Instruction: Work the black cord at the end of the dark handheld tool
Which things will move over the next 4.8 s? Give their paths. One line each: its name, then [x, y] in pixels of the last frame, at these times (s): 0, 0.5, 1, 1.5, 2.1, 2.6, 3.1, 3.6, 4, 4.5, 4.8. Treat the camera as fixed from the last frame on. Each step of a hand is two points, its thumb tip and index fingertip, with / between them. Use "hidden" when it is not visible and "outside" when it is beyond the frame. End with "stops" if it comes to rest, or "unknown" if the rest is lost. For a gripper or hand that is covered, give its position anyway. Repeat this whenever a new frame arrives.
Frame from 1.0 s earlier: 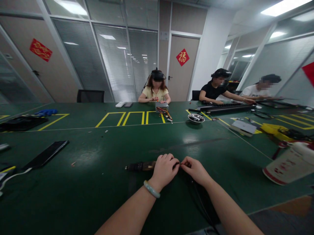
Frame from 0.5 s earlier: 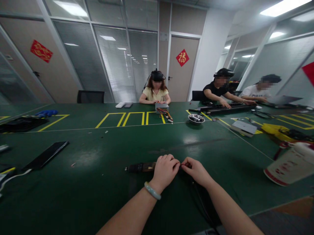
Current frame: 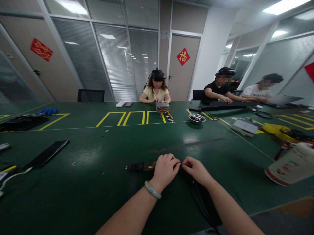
left hand: [179, 163]/[179, 163] [179, 163]/[179, 163] [179, 164]/[179, 163] [180, 170]/[180, 162] [174, 173]/[173, 162] [174, 167]/[172, 160] [176, 166]/[178, 163] stops

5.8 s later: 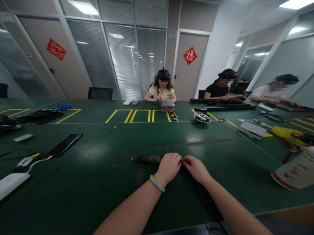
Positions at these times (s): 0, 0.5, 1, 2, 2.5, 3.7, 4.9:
black power cord: [204, 195] [203, 194] [204, 194] [204, 197] [205, 195] [208, 200] [206, 196]

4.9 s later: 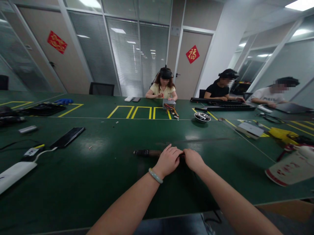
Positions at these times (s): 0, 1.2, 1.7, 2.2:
dark electric screwdriver: [158, 153] hidden [243, 165] [243, 165]
left hand: [179, 158]/[184, 154] [182, 168]/[185, 169] [179, 165]/[179, 154] [168, 172]/[175, 161]

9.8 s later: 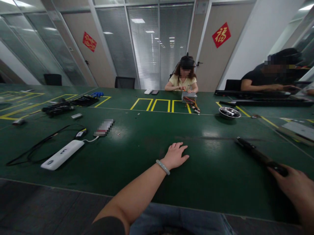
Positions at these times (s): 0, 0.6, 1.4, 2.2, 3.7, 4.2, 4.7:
dark electric screwdriver: [260, 157] [178, 141] [173, 149] [170, 149] stops
black power cord: hidden [225, 162] [244, 193] [226, 185] [218, 185] stops
left hand: [189, 156]/[188, 146] [185, 148]/[187, 136] [191, 155]/[189, 145] [185, 157]/[185, 146] [195, 153]/[196, 152] [193, 156]/[193, 155] [194, 156]/[193, 155]
right hand: [267, 164]/[275, 162] [192, 148]/[190, 141] [224, 171]/[216, 163] [200, 158]/[201, 158] [200, 155]/[199, 155] [197, 159]/[197, 158] [198, 158]/[198, 158]

